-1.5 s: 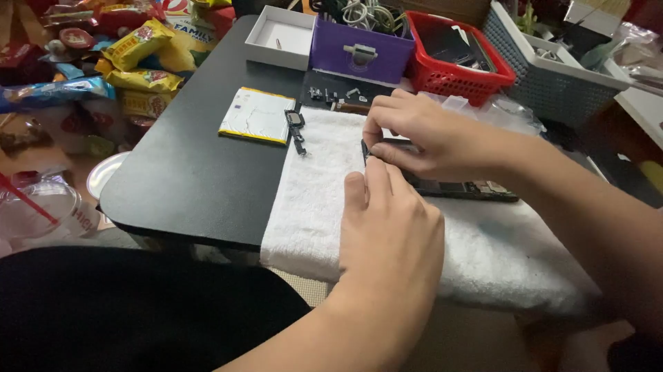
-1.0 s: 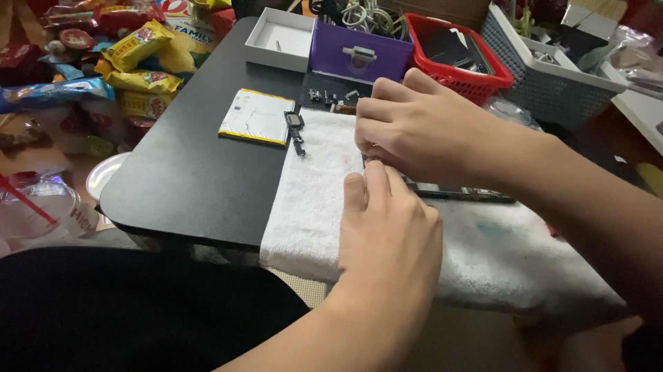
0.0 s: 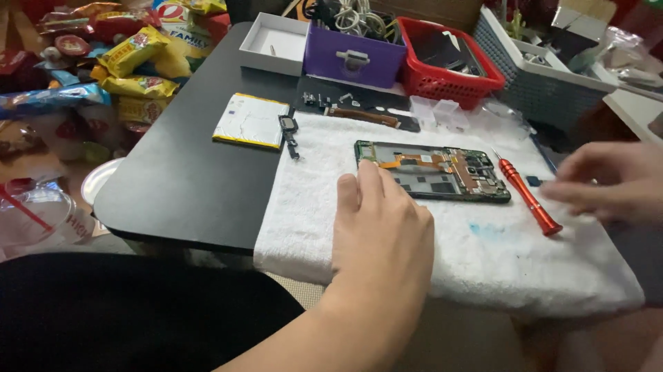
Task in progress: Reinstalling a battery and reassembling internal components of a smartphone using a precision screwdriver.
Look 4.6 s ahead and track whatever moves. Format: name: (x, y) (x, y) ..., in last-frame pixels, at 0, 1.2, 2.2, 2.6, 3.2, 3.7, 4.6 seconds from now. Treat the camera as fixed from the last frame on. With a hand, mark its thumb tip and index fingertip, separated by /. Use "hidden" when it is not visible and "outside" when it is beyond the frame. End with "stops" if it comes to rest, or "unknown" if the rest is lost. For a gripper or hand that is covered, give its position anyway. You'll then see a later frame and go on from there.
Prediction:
red precision screwdriver: (526, 194) (437, 86) (441, 85) (440, 80) (432, 76) (441, 76) (442, 82)
left hand: (399, 222)/(396, 221) (399, 214)/(390, 210) (402, 215)/(392, 210) (400, 214)/(392, 212) (406, 215)/(395, 209) (402, 218)/(392, 212) (404, 216)/(392, 206)
right hand: (547, 184)/(555, 180) (435, 51)/(454, 41) (424, 54)/(454, 46) (422, 55)/(453, 45) (403, 77)/(417, 28) (389, 71)/(414, 26) (368, 97)/(423, 32)

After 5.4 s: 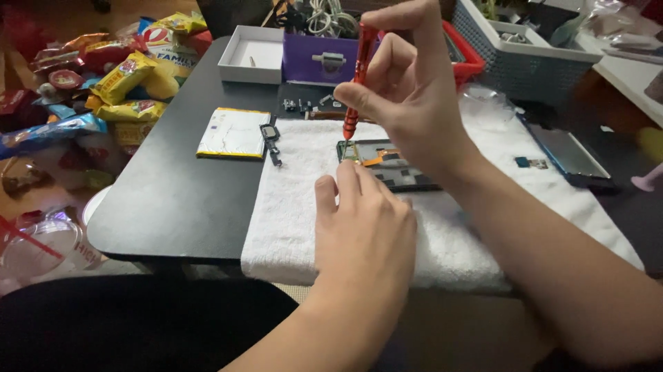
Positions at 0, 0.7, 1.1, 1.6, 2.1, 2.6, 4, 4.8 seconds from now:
red precision screwdriver: (359, 81) (366, 76) (368, 75) (373, 77) (370, 75) (375, 77) (364, 81) (367, 82)
left hand: (383, 209)/(373, 203) (401, 198)/(371, 195) (398, 198)/(368, 185) (403, 198)/(363, 179) (405, 199)/(363, 176) (404, 198)/(366, 175) (398, 196)/(366, 186) (400, 196)/(366, 185)
right hand: (333, 90)/(370, 29) (349, 78)/(378, 24) (342, 75)/(381, 26) (354, 71)/(389, 29) (362, 69)/(379, 25) (354, 71)/(390, 28) (365, 72)/(373, 29) (350, 82)/(381, 31)

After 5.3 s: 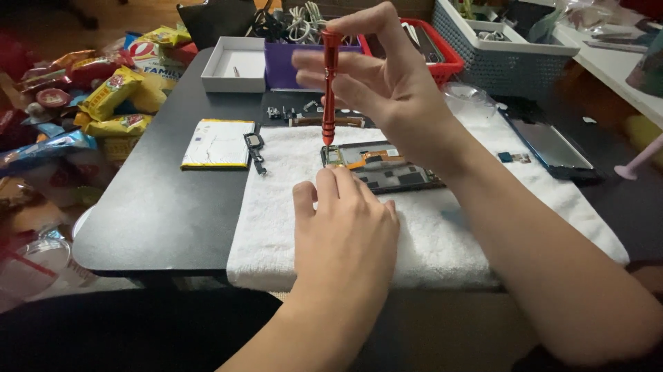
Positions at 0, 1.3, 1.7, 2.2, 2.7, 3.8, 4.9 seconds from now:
right hand: (330, 84)/(330, 42) (331, 86)/(333, 39) (320, 88)/(335, 39) (331, 79)/(336, 41) (327, 93)/(340, 45) (329, 88)/(346, 44) (325, 95)/(334, 43)

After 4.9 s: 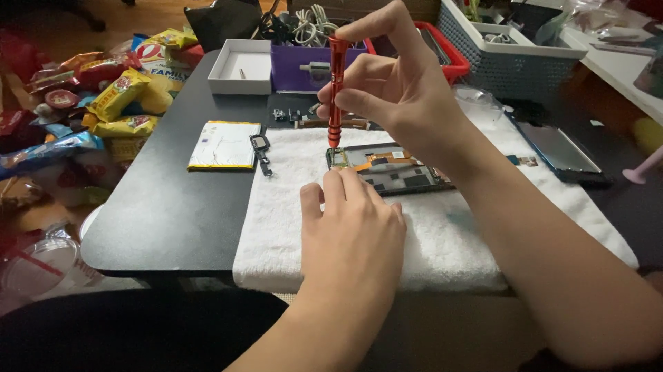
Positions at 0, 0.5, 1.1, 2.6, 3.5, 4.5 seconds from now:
red precision screwdriver: (337, 93) (336, 97) (336, 96) (328, 97) (496, 148) (475, 157)
left hand: (385, 201)/(363, 202) (386, 201)/(363, 206) (383, 207)/(364, 209) (354, 202)/(351, 203) (367, 203)/(340, 132) (376, 194)/(350, 144)
right hand: (333, 98)/(342, 47) (318, 101)/(343, 46) (336, 109)/(333, 46) (309, 103)/(324, 47) (479, 122)/(497, 121) (510, 164)/(503, 150)

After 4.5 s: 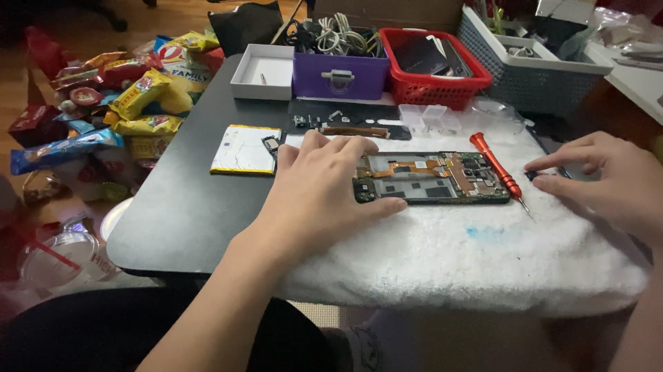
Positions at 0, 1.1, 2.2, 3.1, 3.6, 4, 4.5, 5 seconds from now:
long orange flex cable: (354, 131) (354, 131) (466, 95) (426, 103) (428, 118) (422, 164) (421, 180) (422, 178)
left hand: (403, 203)/(377, 152) (291, 122)/(287, 138) (440, 102)/(415, 130) (373, 84)/(399, 97) (377, 109)/(398, 116) (376, 160)/(361, 184) (368, 176)/(346, 198) (376, 181)/(347, 203)
right hand: (534, 178)/(527, 164) (370, 136)/(371, 138) (517, 78)/(473, 88) (463, 118)/(456, 103) (463, 122)/(460, 115) (458, 150)/(457, 151) (453, 160)/(453, 166) (451, 160)/(451, 163)

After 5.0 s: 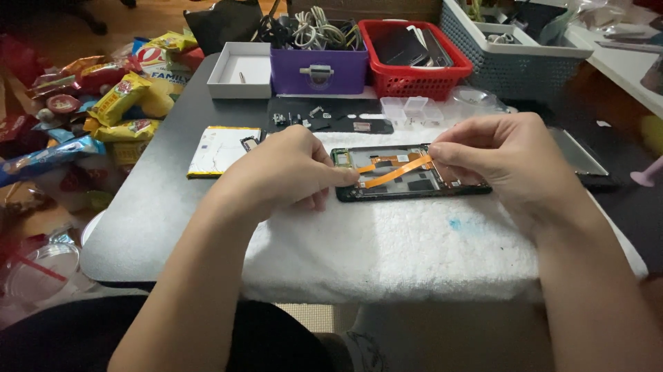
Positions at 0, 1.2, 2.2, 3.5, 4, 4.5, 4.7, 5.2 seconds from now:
right hand: (431, 151)/(431, 154) (428, 152)/(428, 154) (429, 152)/(427, 151) (428, 148)/(428, 146) (427, 154)/(423, 151) (423, 161)/(420, 163) stops

